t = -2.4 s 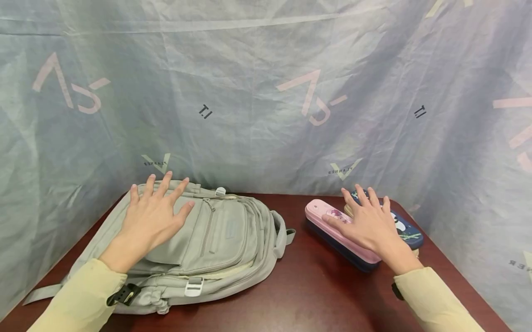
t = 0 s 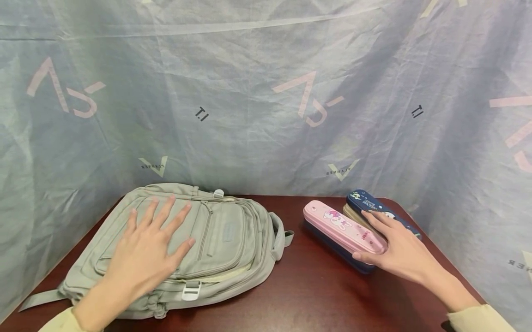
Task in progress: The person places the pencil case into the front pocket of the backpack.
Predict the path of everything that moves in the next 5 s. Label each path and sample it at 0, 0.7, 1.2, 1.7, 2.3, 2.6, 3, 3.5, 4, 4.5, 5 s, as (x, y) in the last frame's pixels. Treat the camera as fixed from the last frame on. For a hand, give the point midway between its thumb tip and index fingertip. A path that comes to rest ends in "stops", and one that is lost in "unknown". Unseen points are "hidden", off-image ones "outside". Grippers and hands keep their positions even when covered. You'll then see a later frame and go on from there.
left hand: (194, 222) (213, 249) (221, 259) (224, 265) (224, 262) (224, 257) (217, 250) (212, 248) (211, 244) (212, 242) (203, 228)
right hand: (360, 233) (362, 239) (361, 241) (363, 241) (366, 244) (366, 243) (366, 241) (370, 243) (368, 242) (372, 243) (375, 246)

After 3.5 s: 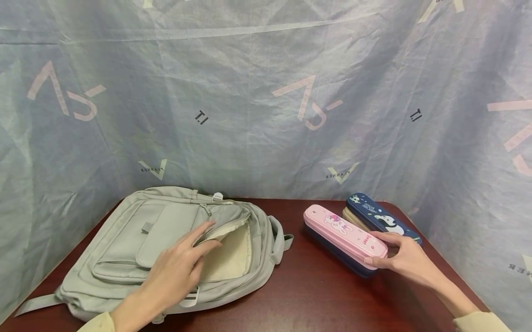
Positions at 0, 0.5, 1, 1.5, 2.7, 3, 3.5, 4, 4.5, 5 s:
pink pencil case: (344, 234) (345, 234) (346, 235) (346, 236) (347, 240) (347, 242) (345, 240) (339, 235) (330, 228) (315, 220)
left hand: (210, 251) (210, 247) (211, 245) (202, 232) (185, 220) (173, 216) (153, 215) (139, 217) (138, 217) (136, 219)
right hand: (369, 247) (367, 246) (372, 246) (375, 249) (376, 247) (376, 248) (374, 244) (368, 238) (358, 231) (343, 220)

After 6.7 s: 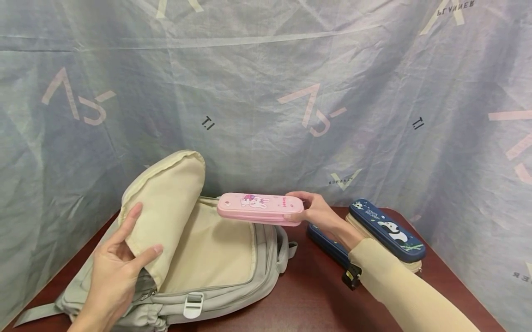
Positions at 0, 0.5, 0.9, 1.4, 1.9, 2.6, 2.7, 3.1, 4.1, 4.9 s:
pink pencil case: (260, 208) (246, 209) (240, 212) (236, 211) (222, 214) (208, 219) (206, 221) (203, 223) (202, 229) (202, 230)
right hand: (286, 207) (272, 207) (265, 209) (260, 209) (247, 211) (229, 216) (226, 217) (221, 220) (222, 227) (224, 228)

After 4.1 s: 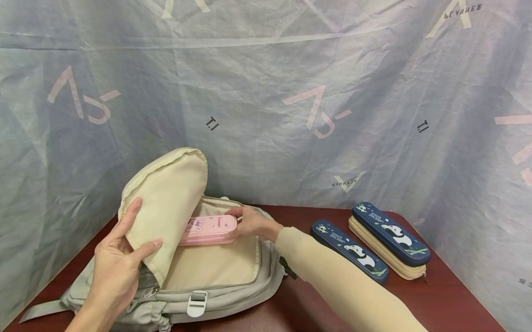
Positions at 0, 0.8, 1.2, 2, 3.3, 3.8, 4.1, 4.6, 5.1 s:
navy panda pencil case: (350, 251) (350, 251) (350, 251) (350, 251) (350, 251) (350, 251) (354, 251) (354, 252) (355, 261)
right hand: (225, 228) (227, 229) (227, 229) (252, 220) (351, 253) (365, 256) (365, 259) (366, 261) (371, 267)

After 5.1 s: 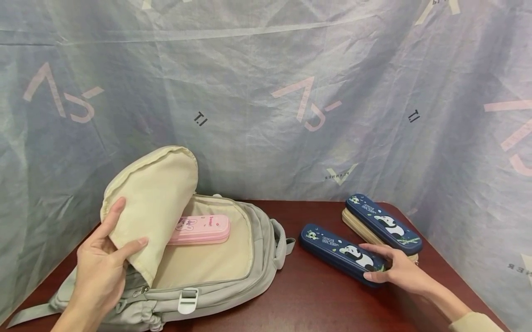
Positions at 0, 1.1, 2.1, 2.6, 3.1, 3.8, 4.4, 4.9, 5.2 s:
navy panda pencil case: (343, 255) (343, 265) (343, 271) (344, 272) (345, 273) (346, 270) (339, 261) (326, 249) (314, 245)
right hand: (364, 259) (372, 268) (373, 271) (373, 271) (376, 270) (377, 264) (369, 256) (355, 245) (345, 240)

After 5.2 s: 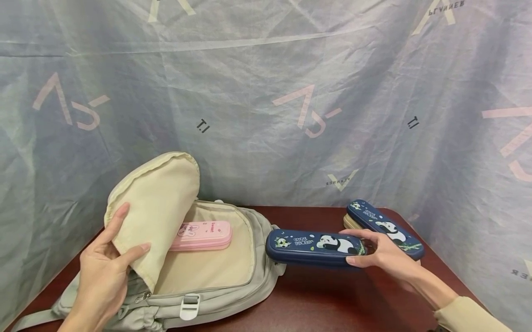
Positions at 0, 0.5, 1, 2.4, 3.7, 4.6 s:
navy panda pencil case: (315, 249) (295, 244) (275, 243) (232, 248) (205, 254) (198, 256)
right hand: (346, 245) (324, 240) (304, 236) (263, 239) (231, 249) (222, 252)

